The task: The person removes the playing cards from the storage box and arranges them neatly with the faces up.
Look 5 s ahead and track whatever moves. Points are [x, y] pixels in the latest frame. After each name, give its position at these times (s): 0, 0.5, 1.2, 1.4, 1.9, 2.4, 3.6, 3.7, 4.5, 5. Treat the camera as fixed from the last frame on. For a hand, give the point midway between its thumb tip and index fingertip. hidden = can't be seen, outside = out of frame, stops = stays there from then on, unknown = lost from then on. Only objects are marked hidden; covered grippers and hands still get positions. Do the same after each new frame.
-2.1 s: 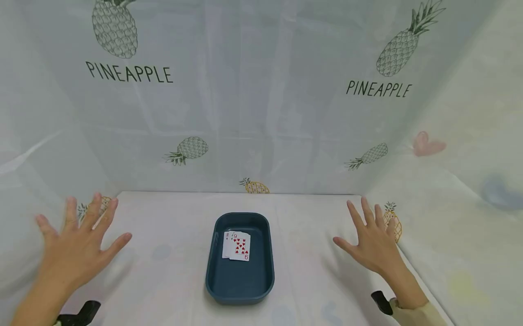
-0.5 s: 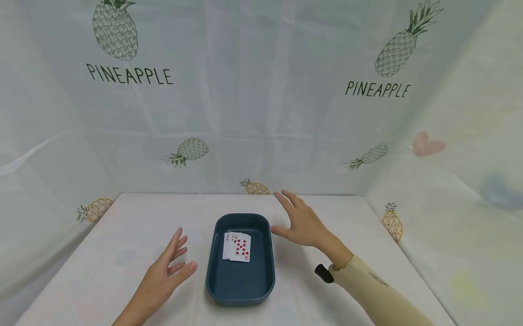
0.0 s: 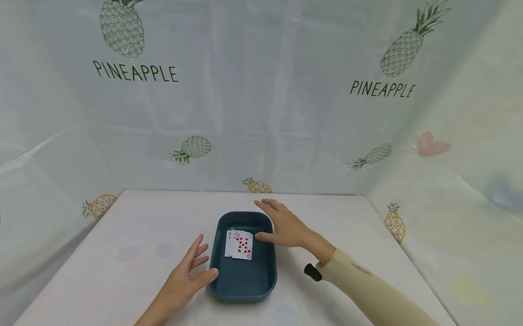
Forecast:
nine of hearts playing card: [243, 245] [243, 245] [243, 245] [243, 245] [242, 245] [242, 244] [264, 223] [267, 221] [297, 222] [296, 232]
left hand: [209, 252] [219, 263] [219, 266] stops
right hand: [255, 221] [243, 230] [238, 244] [238, 246] [238, 249] [238, 250] [260, 227] [263, 225] [296, 225] [295, 235]

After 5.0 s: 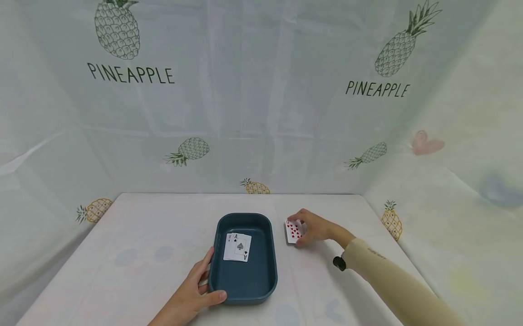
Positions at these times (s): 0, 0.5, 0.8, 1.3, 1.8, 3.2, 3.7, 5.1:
right hand: [293, 235] [293, 238] [292, 238] [292, 238] [291, 238] [289, 231] [273, 216] [236, 248]

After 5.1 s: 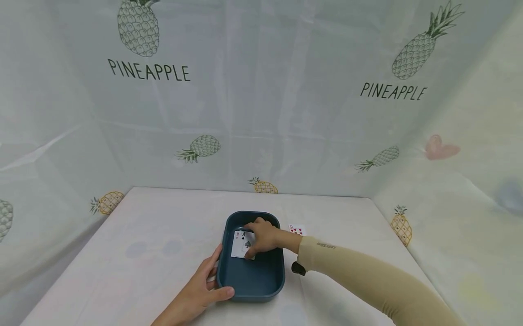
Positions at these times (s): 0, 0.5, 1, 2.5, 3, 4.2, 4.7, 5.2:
ace of spades playing card: [247, 244] [247, 244] [248, 243] [303, 224] [311, 227] [316, 235] stops
right hand: [244, 246] [245, 249] [246, 247] [301, 226] [309, 230] [315, 241] stops

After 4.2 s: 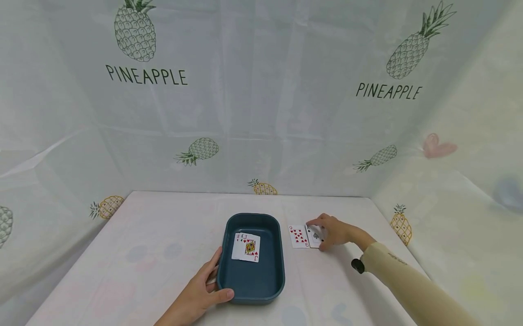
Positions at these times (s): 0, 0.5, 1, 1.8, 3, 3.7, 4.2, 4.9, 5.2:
right hand: [315, 241] [315, 241] [315, 242] [315, 241] [269, 226] [246, 243] stops

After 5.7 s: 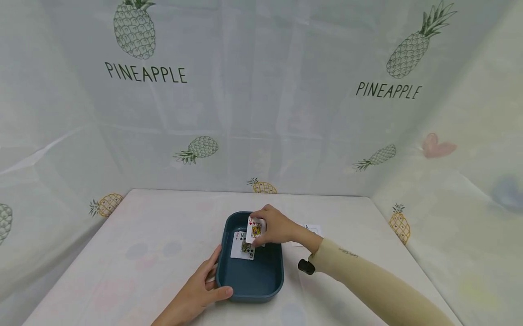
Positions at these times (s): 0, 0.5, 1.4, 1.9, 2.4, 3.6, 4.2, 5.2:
jack of hearts playing card: [256, 230] [275, 226] [323, 231] [331, 233] stops
right hand: [252, 233] [271, 230] [322, 234] [330, 238] [329, 241] [330, 241] [328, 236] [288, 225]

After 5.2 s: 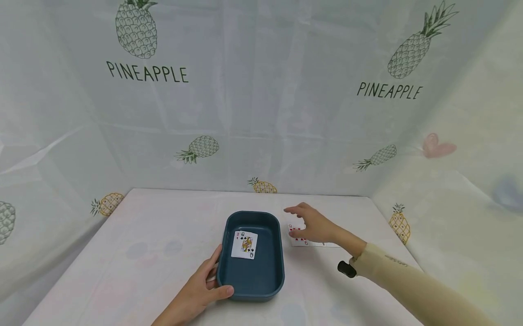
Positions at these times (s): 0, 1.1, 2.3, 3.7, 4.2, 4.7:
queen of spades playing card: [247, 244] [247, 244] [246, 244] [284, 228] [321, 231] [347, 232]
right hand: [289, 225] [246, 242] [244, 249] [282, 232] [321, 234] [348, 236]

